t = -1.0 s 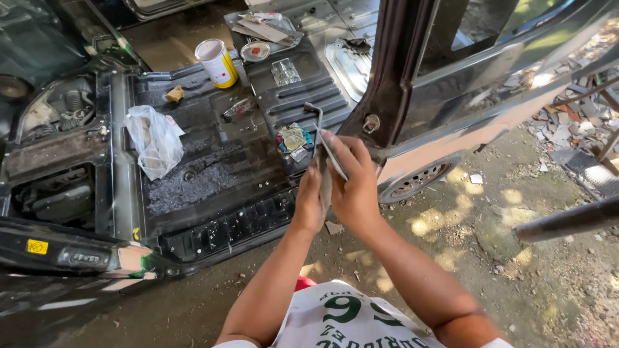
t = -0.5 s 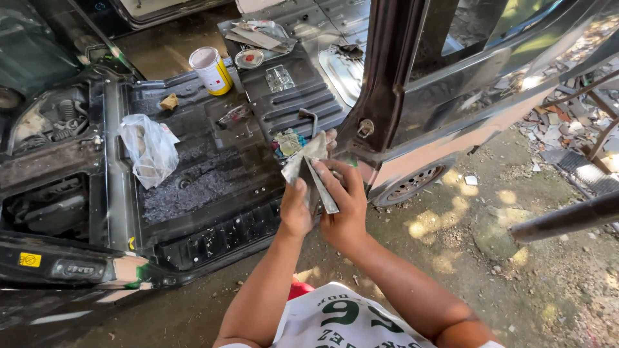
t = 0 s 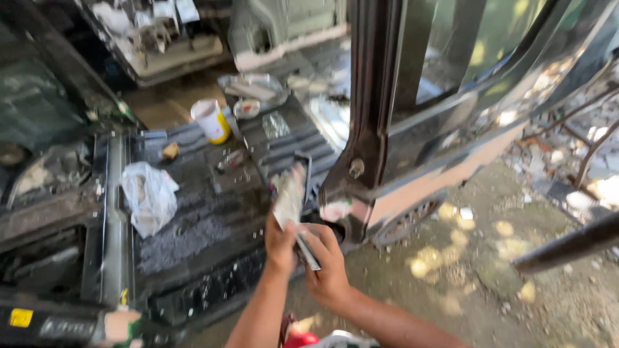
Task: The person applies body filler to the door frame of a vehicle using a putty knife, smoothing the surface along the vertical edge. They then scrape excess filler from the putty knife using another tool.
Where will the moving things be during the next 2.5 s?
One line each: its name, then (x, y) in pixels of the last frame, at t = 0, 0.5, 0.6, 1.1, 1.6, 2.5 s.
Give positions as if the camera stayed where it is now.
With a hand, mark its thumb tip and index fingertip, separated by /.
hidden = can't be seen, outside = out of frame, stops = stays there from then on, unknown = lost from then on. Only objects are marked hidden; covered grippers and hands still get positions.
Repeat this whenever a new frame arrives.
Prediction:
wide metal putty scraper: (289, 198) (358, 257) (359, 250) (324, 247) (300, 228) (230, 224)
narrow metal putty scraper: (307, 250) (379, 192) (366, 196) (339, 208) (302, 217) (247, 231)
left hand: (290, 229)/(294, 186) (371, 261)/(369, 246) (370, 251)/(370, 234) (321, 231)/(311, 200) (294, 219)/(297, 212) (229, 227)/(237, 213)
right hand: (309, 256)/(305, 232) (390, 176)/(382, 154) (378, 195)/(363, 166) (352, 224)/(354, 239) (326, 232)/(337, 248) (307, 243)/(316, 249)

